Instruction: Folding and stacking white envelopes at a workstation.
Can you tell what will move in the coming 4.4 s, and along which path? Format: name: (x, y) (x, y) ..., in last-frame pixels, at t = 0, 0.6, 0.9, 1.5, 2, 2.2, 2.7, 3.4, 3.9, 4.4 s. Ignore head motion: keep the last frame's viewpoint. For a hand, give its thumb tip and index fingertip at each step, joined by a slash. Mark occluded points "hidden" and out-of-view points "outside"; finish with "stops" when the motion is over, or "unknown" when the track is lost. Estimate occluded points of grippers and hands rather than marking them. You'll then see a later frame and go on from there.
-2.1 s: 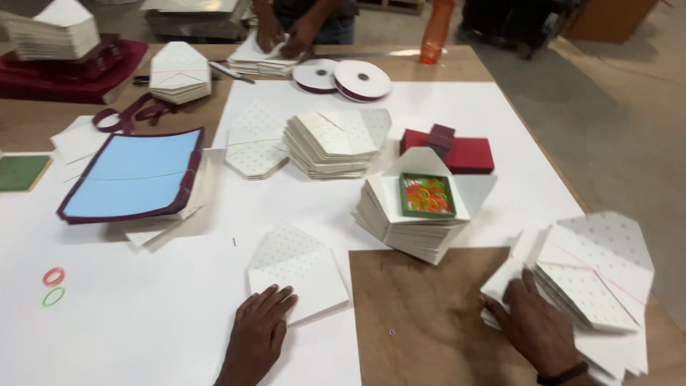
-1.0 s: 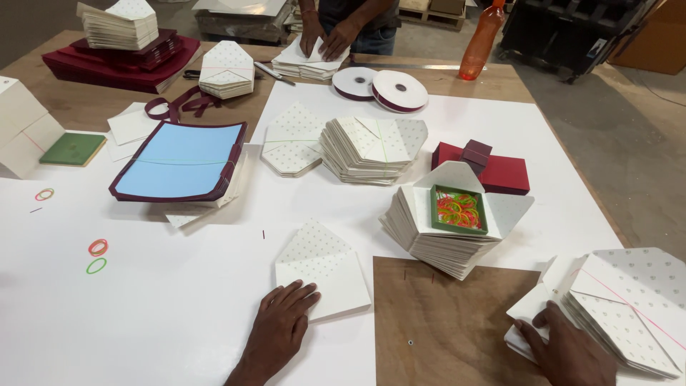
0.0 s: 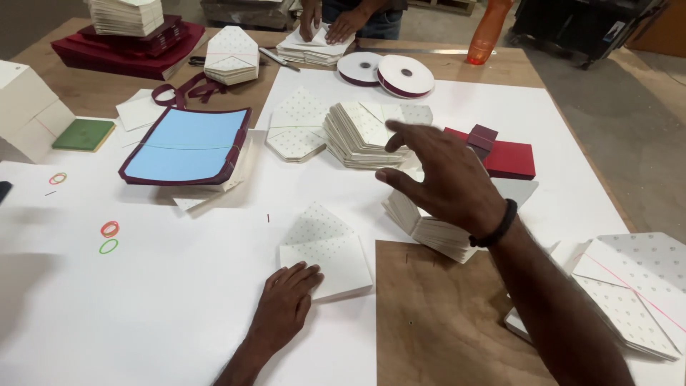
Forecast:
right hand: (379, 176)/(390, 134) (386, 195)/(393, 170) (386, 194)/(390, 165) (348, 203)/(348, 163) (317, 260)/(316, 255) stops

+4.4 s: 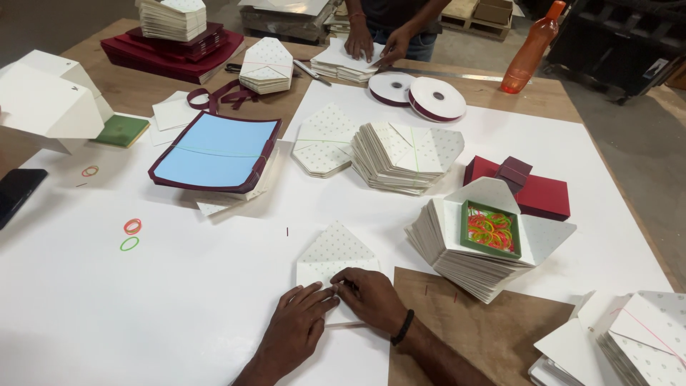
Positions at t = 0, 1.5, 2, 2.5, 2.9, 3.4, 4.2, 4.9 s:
right hand: (338, 287)/(334, 282) (422, 151)/(440, 94) (376, 246)/(375, 211) (359, 298)/(359, 277) stops

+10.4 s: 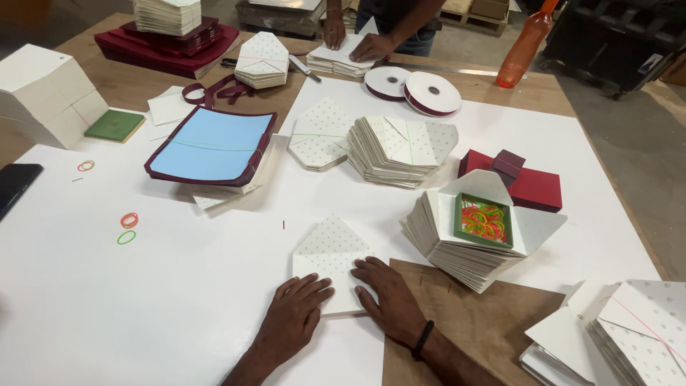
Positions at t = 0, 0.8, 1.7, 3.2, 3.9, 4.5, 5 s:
bundle of dotted envelopes with pink rubber band: (644, 330) (644, 330) (644, 330) (644, 330) (644, 330) (644, 330) (674, 351)
right hand: (359, 291)/(355, 274) (358, 291)/(355, 274) (377, 311)/(371, 289) (563, 352)/(564, 316) (549, 377)/(544, 332) (654, 343)/(663, 347) (678, 342)/outside

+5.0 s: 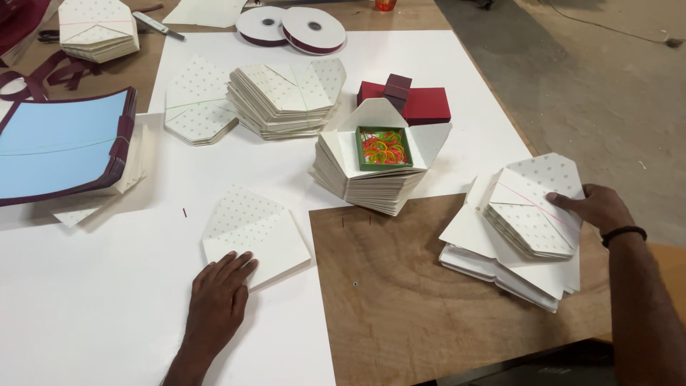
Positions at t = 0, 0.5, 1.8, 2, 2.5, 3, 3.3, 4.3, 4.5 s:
bundle of dotted envelopes with pink rubber band: (534, 208) (549, 191) (291, 83) (297, 83) stops
right hand: (549, 200)/(572, 204) (595, 169)/(600, 170) (350, 92)/(339, 73) (370, 67)/(358, 58) (539, 211)/(539, 210) (550, 225)/(565, 206) (685, 259)/(681, 247) (657, 248)/(646, 228) (666, 248)/(660, 227)

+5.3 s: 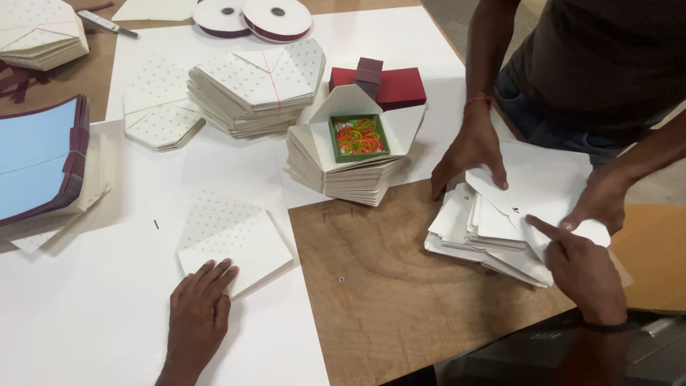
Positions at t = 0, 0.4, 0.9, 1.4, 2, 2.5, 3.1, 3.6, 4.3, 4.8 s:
stack of plain white unfolded envelopes: (498, 231) (498, 231) (537, 206) (511, 197) (497, 203) (497, 203) (497, 203) (522, 172) (577, 161) (505, 199)
right hand: (555, 244)/(537, 220) (554, 245)/(534, 223) (536, 244)/(596, 202) (508, 221)/(537, 177) (465, 213)/(457, 159) (470, 240)/(478, 196) (475, 239)/(486, 194) (529, 193)/(528, 164) (574, 211)/(607, 172) (458, 257)/(477, 196)

